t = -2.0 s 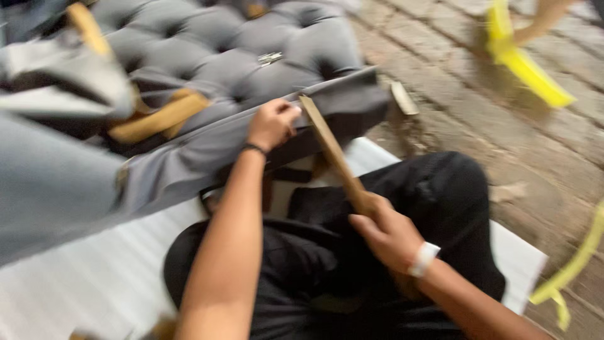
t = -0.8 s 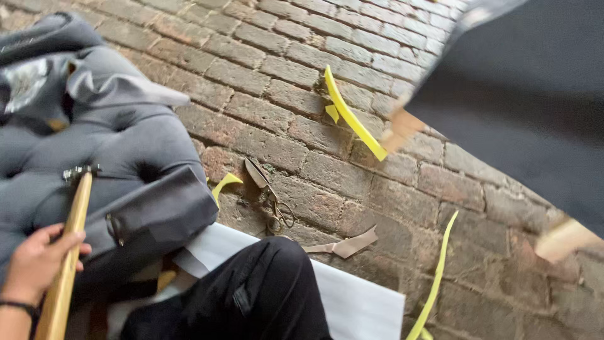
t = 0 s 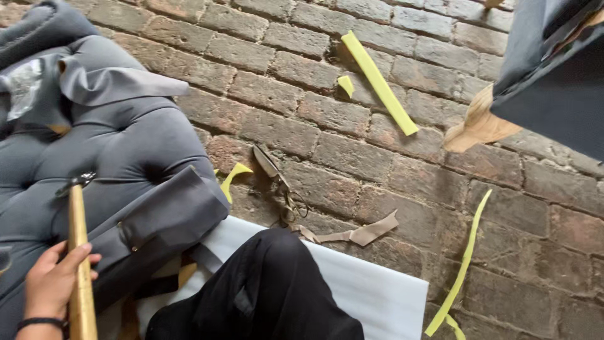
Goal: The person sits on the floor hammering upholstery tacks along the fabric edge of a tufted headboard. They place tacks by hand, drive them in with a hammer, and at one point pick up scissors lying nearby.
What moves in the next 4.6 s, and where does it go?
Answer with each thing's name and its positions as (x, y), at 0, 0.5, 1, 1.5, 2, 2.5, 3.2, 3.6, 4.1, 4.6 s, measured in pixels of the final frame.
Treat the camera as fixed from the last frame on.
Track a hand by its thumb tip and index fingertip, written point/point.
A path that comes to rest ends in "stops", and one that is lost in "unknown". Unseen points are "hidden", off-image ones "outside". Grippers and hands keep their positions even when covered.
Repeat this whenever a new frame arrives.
wooden-handled hammer: (80, 269) (76, 295) (80, 283) (29, 184) (6, 220) stops
left hand: (90, 247)/(84, 243) (89, 249)/(79, 242) (81, 225)/(75, 223) (6, 339)/outside outside outside outside outside outside outside

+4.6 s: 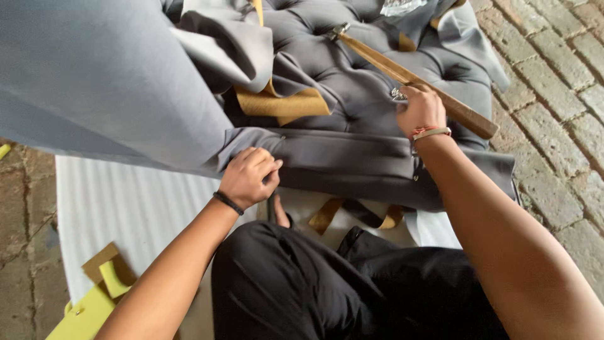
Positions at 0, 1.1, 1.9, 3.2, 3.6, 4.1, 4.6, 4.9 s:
wooden-handled hammer: (415, 83) (415, 83) (415, 83) (415, 83) (415, 83) (435, 71) (359, 184) (346, 179)
left hand: (275, 169)/(276, 168) (273, 164)/(271, 163) (280, 162)/(278, 158) (275, 162)/(276, 157) (277, 161)/(277, 160) (274, 160)/(274, 159) (277, 154)/(277, 153) (276, 152)/(273, 150)
right hand: (399, 103)/(401, 88) (311, 142)/(309, 139) (284, 155)/(293, 160) (282, 167)/(298, 146) (411, 82)/(411, 71) (427, 98)/(440, 105) (393, 203)/(407, 206) (385, 202)/(396, 202)

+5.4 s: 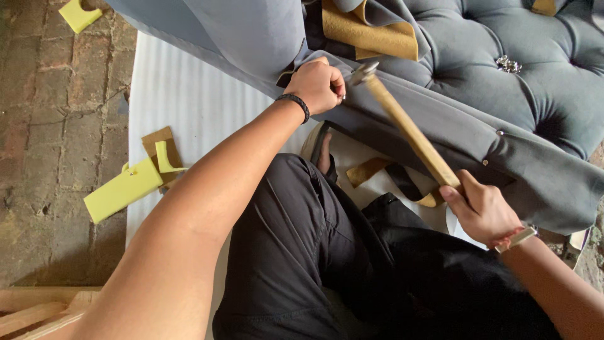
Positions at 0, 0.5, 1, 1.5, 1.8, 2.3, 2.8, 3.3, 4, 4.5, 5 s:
wooden-handled hammer: (425, 146) (415, 149) (415, 147) (423, 139) (429, 145) (429, 146) (432, 145) (474, 99) (601, 123) (563, 131) (575, 144)
left hand: (337, 98)/(337, 96) (334, 96)/(339, 94) (333, 98)/(334, 87) (322, 84)/(333, 84) (320, 88)/(328, 83) (316, 92)/(329, 84) (313, 90)/(326, 86) (312, 91)/(323, 89) (436, 116)/(433, 112) (413, 132)/(417, 113) (374, 128)/(388, 112)
right hand: (442, 186)/(455, 194) (441, 186)/(455, 196) (442, 186)/(453, 197) (443, 188)/(450, 194) (454, 188)/(466, 173) (463, 188)/(479, 186) (453, 181)/(476, 180) (487, 170)/(500, 183) (556, 174)/(603, 149) (529, 164)/(586, 139) (409, 143)/(422, 124)

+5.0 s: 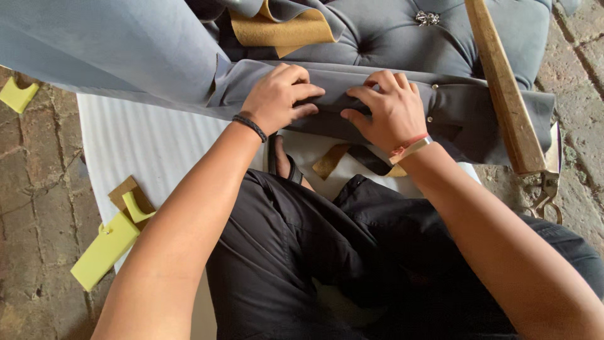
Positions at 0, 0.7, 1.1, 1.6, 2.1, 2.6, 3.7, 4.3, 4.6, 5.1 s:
left hand: (313, 111)/(319, 92) (333, 81)/(332, 71) (347, 78)/(344, 75) (349, 77)/(346, 78) (346, 73)/(346, 73) (341, 77)/(338, 79) (346, 75)/(341, 74) (357, 77)/(358, 72) (395, 83)/(393, 76) (415, 95)/(406, 83)
right hand: (347, 115)/(352, 93) (352, 131)/(340, 104) (339, 120)/(360, 77) (337, 123)/(358, 77) (382, 98)/(391, 76) (361, 79)/(369, 75) (360, 84)/(366, 77) (376, 77)/(378, 69) (443, 32)/(450, 19) (435, 25)/(444, 22)

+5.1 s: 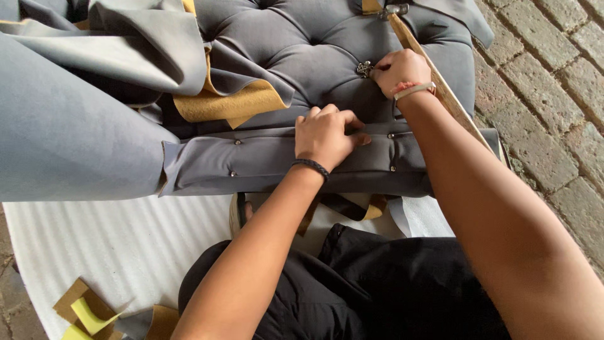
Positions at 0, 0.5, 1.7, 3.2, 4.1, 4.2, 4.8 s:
wooden-handled hammer: (447, 96) (447, 96) (447, 96) (447, 96) (447, 96) (447, 96) (462, 114)
left hand: (367, 141)/(357, 130) (363, 131)/(360, 127) (365, 117)/(363, 108) (374, 137)/(371, 133) (381, 142)/(379, 131) (382, 141)/(379, 131) (378, 140)/(375, 134)
right hand: (370, 70)/(378, 66) (371, 70)/(376, 65) (388, 85)/(384, 86) (387, 132)/(387, 134) (383, 130)/(385, 134) (385, 131)/(385, 134) (425, 127)/(451, 110)

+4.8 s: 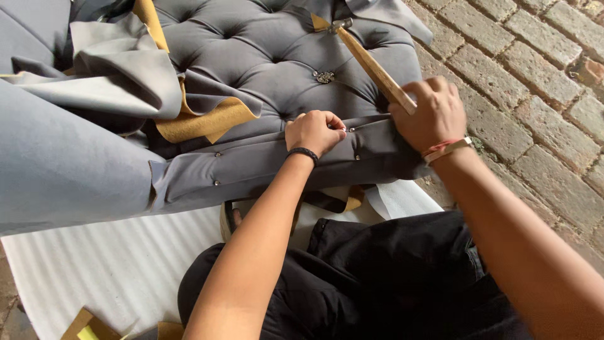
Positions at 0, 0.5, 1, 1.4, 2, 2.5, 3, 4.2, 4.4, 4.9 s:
wooden-handled hammer: (401, 99) (424, 191) (400, 231) (402, 229) (410, 234) (404, 233) (386, 236) (390, 233) (386, 237) (383, 227)
left hand: (343, 134)/(339, 130) (342, 134)/(340, 131) (343, 133)/(340, 126) (341, 132)/(340, 127) (340, 133)/(341, 126) (336, 131)/(340, 124) (330, 127)/(331, 122) (328, 126)/(328, 116) (327, 125)/(327, 116) (317, 108)/(314, 100)
right hand: (381, 117)/(401, 99) (409, 228)/(407, 220) (397, 241)/(394, 240) (395, 238)/(394, 242) (401, 234)/(402, 242) (400, 238)/(399, 248) (390, 243)/(389, 250) (386, 242)/(385, 251) (389, 243)/(387, 250) (372, 233)/(373, 241)

